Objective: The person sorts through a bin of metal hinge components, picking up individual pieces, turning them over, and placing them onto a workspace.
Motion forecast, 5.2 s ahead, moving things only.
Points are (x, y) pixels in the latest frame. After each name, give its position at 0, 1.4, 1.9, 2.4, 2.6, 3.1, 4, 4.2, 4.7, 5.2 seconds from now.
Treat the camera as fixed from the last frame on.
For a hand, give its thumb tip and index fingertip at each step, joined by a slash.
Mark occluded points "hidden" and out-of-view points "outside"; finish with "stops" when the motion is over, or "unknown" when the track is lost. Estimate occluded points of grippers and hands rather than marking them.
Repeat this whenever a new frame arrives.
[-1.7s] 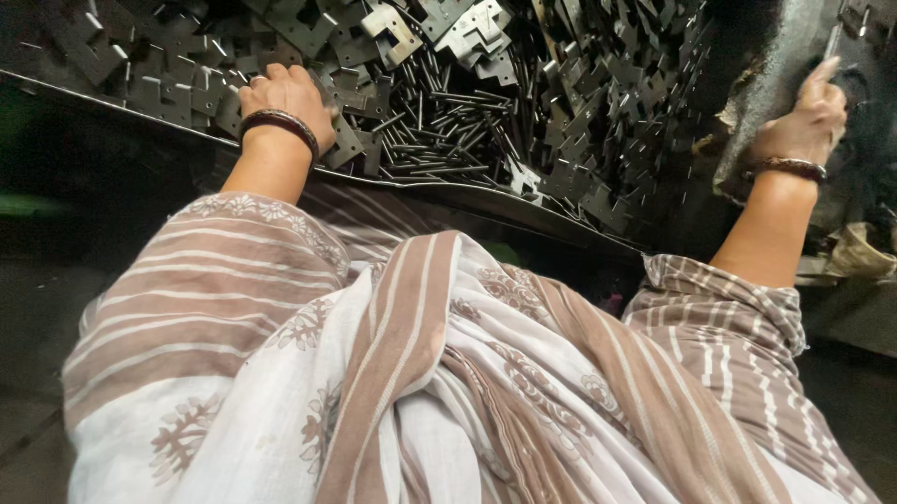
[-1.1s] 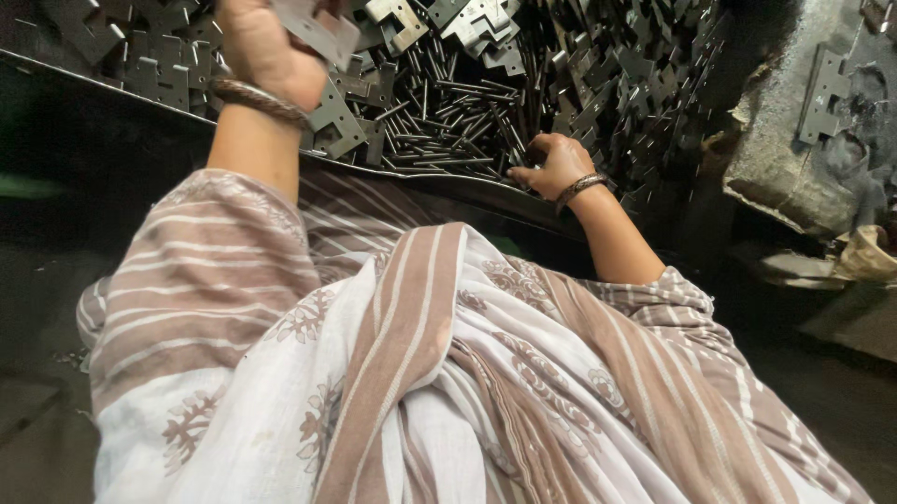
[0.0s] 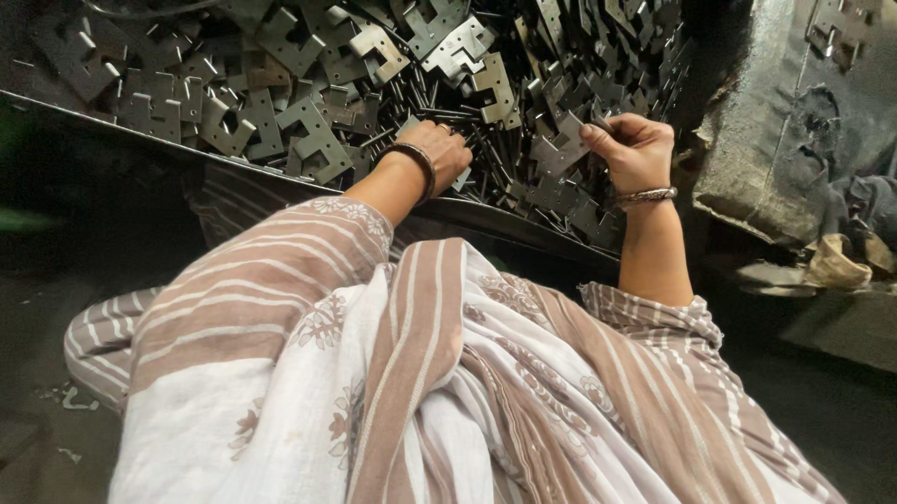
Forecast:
notched steel hinge leaf: hidden (480, 120) (683, 75) (801, 168) (801, 168) (801, 168) hidden hidden hidden hidden
notched steel hinge leaf: (563, 146) (482, 132) (678, 81) (784, 171) (784, 171) (784, 171) hidden hidden hidden hidden
notched steel hinge leaf: hidden hidden (404, 131) (400, 102) (428, 127) (425, 126) (420, 124) (498, 124) (810, 111) (794, 156)
notched steel hinge leaf: hidden hidden hidden hidden hidden (551, 113) (429, 134) (487, 134) (807, 116) (785, 156)
left hand: (449, 163)/(451, 160) (344, 137)/(290, 72) (389, 123)/(409, 120) (352, 35)/(418, 42) (433, 81)/(464, 91) (409, 172)/(409, 170) (443, 102)/(458, 122) (410, 137)/(382, 92) (357, 128)/(313, 85) (403, 66)/(396, 42)
right hand: (583, 129)/(589, 130) (509, 143)/(502, 111) (683, 107)/(708, 75) (699, 116)/(722, 88) (547, 121)/(580, 88) (573, 115)/(568, 107) (456, 157)/(439, 94) (517, 135)/(507, 92) (775, 156)/(836, 108) (557, 115)/(531, 86)

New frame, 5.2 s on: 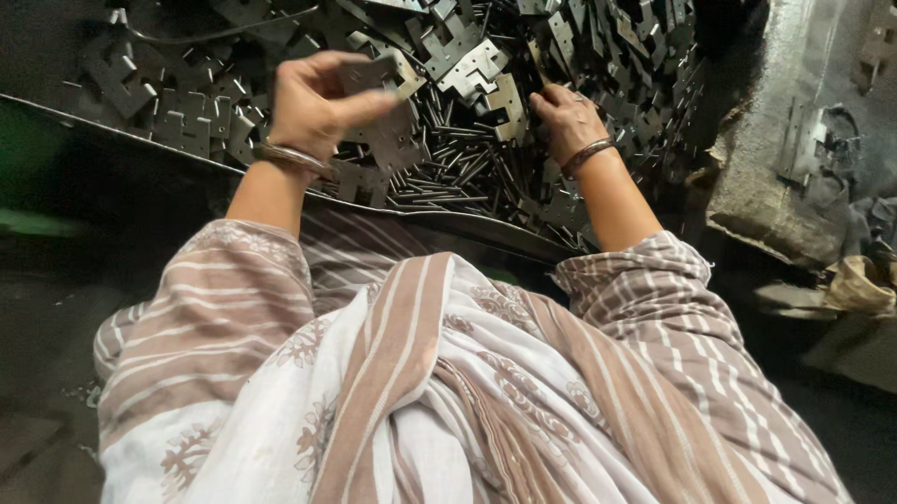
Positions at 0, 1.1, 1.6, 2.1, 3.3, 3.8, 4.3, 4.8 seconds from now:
notched steel hinge leaf: (384, 112) (402, 174) (509, 167) (804, 133) (780, 182) hidden hidden hidden
notched steel hinge leaf: (538, 70) (463, 145) (500, 173) (798, 136) (770, 183) hidden hidden hidden
notched steel hinge leaf: hidden hidden hidden hidden (302, 94) (407, 171) (823, 97) (769, 118)
notched steel hinge leaf: hidden hidden hidden hidden (557, 101) (419, 176) (819, 102) (762, 122)
left hand: (388, 97)/(381, 72) (387, 126)/(421, 129) (364, 117)/(300, 90) (363, 145)/(319, 111) (343, 102)/(326, 95) (385, 113)/(436, 137) (337, 188)/(309, 169) (411, 148)/(413, 139)
right hand: (556, 123)/(527, 95) (472, 153)/(463, 119) (531, 166)/(506, 129) (803, 160)/(812, 138) (563, 109)/(565, 85) (425, 190)/(416, 133) (821, 132)/(861, 91) (522, 158)/(545, 125)

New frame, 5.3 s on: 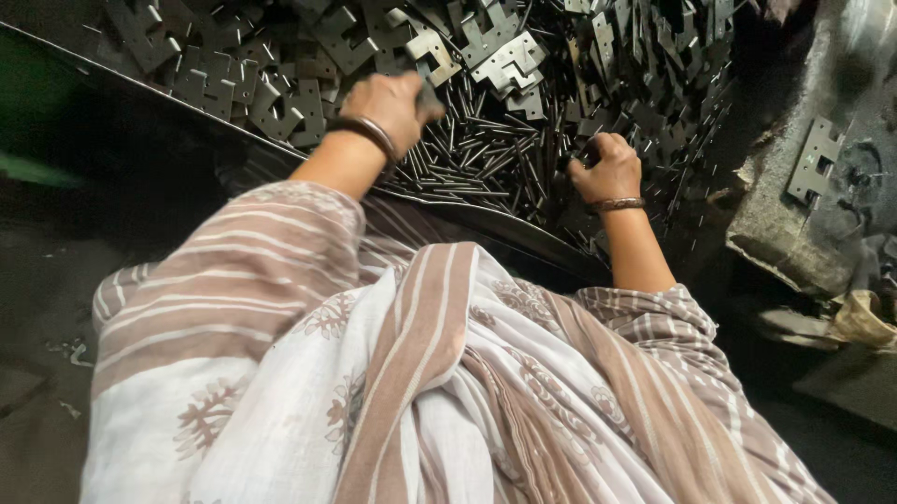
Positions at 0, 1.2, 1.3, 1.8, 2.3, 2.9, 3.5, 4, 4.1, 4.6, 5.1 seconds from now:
notched steel hinge leaf: (418, 90) (470, 154) (473, 152) (659, 167) (836, 181) (836, 181) hidden hidden hidden hidden hidden
notched steel hinge leaf: (583, 151) (517, 123) (487, 157) (661, 167) (825, 177) (825, 177) hidden hidden hidden hidden hidden
notched steel hinge leaf: hidden hidden hidden hidden hidden hidden (351, 62) (409, 87) (419, 96) (417, 115) (599, 135)
notched steel hinge leaf: hidden hidden hidden hidden hidden (522, 71) (632, 89) (581, 121) (581, 125) (561, 105) (589, 140)
left hand: (425, 106)/(420, 94) (456, 96)/(495, 105) (459, 85)/(492, 115) (344, 126)/(340, 119) (466, 137)/(450, 124) (423, 157)/(435, 158) (398, 81)/(398, 77) (420, 101)/(404, 81) (407, 100)/(407, 86) (447, 121)/(447, 77) (511, 156)/(492, 140)
right hand: (574, 160)/(591, 144) (535, 158)/(542, 123) (495, 177)/(502, 132) (865, 142)/(865, 149) (567, 91)/(577, 54) (533, 114)/(538, 70) (665, 74)/(677, 60) (601, 112)/(603, 90) (601, 118)/(603, 99) (548, 116)/(573, 56) (599, 138)/(585, 108)

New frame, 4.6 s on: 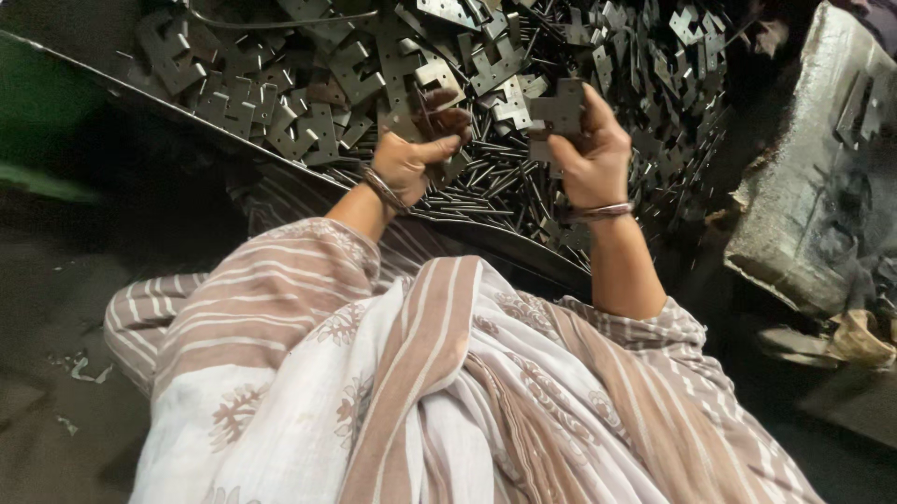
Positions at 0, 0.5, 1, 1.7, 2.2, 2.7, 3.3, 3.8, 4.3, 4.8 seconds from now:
notched steel hinge leaf: (429, 133) (593, 150) (856, 152) (825, 189) (825, 189) (825, 189) hidden hidden hidden hidden
notched steel hinge leaf: (556, 123) (584, 155) (850, 154) (814, 189) (814, 189) (814, 189) hidden hidden hidden hidden
notched steel hinge leaf: hidden hidden hidden (358, 38) (456, 169) (425, 137) (795, 102) (816, 204) stops
notched steel hinge leaf: hidden hidden hidden (526, 82) (536, 144) (516, 119) (784, 110) (806, 204) stops
notched steel hinge leaf: hidden hidden hidden hidden hidden hidden hidden (470, 106) (429, 127) (465, 190)
notched steel hinge leaf: hidden hidden hidden hidden hidden hidden hidden hidden (514, 109) (539, 112)
left hand: (455, 139)/(455, 98) (515, 172)/(497, 157) (436, 169)/(433, 157) (406, 50)/(406, 37) (438, 159)/(449, 159) (444, 110)/(458, 104) (443, 104)/(451, 89) (484, 111)/(480, 105) (428, 138)/(440, 132) (447, 182)/(452, 181)
right hand: (550, 134)/(573, 78) (599, 155)/(586, 126) (839, 177)/(879, 142) (513, 136)/(518, 101) (572, 121)/(562, 124) (516, 130)/(529, 77) (783, 129)/(809, 96) (640, 116)/(663, 85) (520, 127)/(532, 97) (570, 117)/(549, 88)

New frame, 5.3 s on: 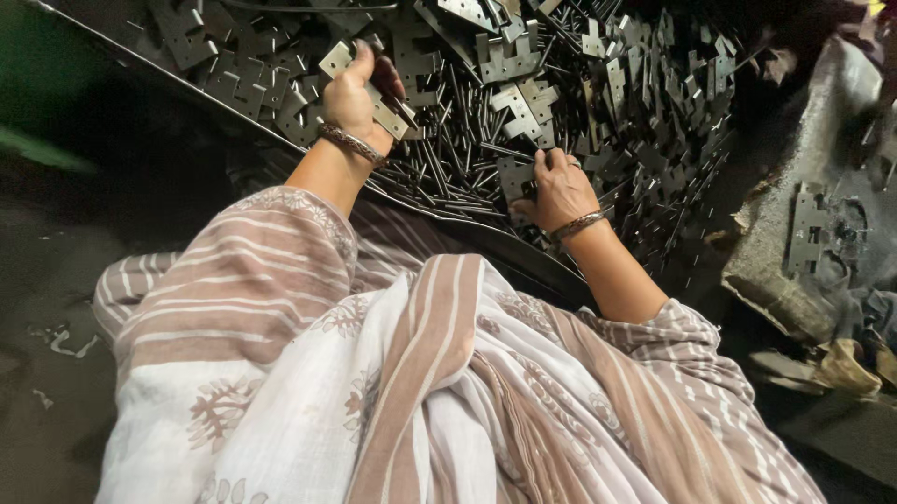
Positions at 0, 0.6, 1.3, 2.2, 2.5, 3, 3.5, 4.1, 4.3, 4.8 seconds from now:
notched steel hinge leaf: (367, 91) (448, 175) (445, 158) (490, 162) (486, 155) (472, 161) (467, 153) (619, 145) (842, 138) (855, 237)
notched steel hinge leaf: (519, 182) (616, 155) (461, 172) (505, 156) (514, 161) (503, 176) (542, 144) (611, 148) (830, 143) (844, 234)
left hand: (362, 43)/(379, 54) (470, 151)/(486, 143) (401, 121)/(458, 133) (470, 110)/(497, 135) (448, 111)/(504, 125) (470, 134)/(513, 140) (484, 136)/(502, 147) (513, 143)/(500, 115) (390, 103)/(384, 69) (483, 175)/(466, 163)
right hand: (515, 205)/(544, 147) (624, 140)/(620, 108) (450, 195)/(466, 125) (506, 187)/(503, 148) (499, 186)/(515, 140) (494, 199)/(491, 170) (528, 159)/(549, 125) (628, 164)/(620, 124) (816, 185)/(836, 161) (686, 142)/(711, 115)

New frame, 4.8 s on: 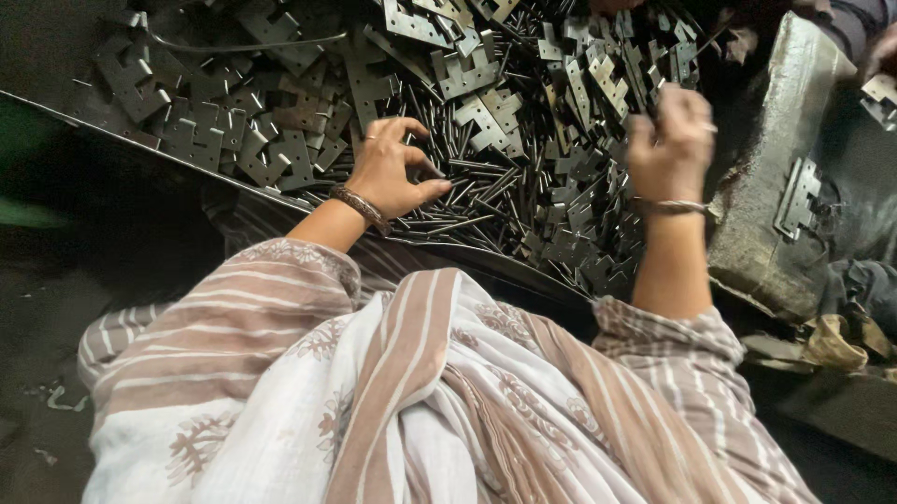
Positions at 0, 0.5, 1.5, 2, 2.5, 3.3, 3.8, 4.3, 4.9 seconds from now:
notched steel hinge leaf: hidden (436, 168) (386, 142) (437, 185) (599, 200) (808, 219) hidden hidden hidden
notched steel hinge leaf: hidden (511, 110) (567, 164) (443, 192) (598, 202) (796, 214) hidden hidden hidden
notched steel hinge leaf: hidden hidden hidden hidden hidden (357, 66) (443, 189) (327, 119) (498, 139)
notched steel hinge leaf: hidden hidden (480, 135) (480, 135) (480, 135) (476, 127) (467, 143) (474, 113) (477, 160)
left hand: (443, 186)/(425, 176) (427, 162)/(432, 159) (437, 129)/(436, 131) (430, 109)/(469, 154) (380, 115)/(334, 50) (393, 115)/(408, 93) (427, 180)/(431, 181) (331, 79)/(350, 71) (468, 167)/(468, 144)
right hand: (643, 130)/(663, 101) (509, 114)/(544, 94) (589, 141)/(592, 132) (455, 205)/(443, 153) (825, 199)/(866, 158) (486, 165)/(485, 141) (471, 158)/(470, 121) (492, 110)/(491, 98) (517, 154)/(515, 113)

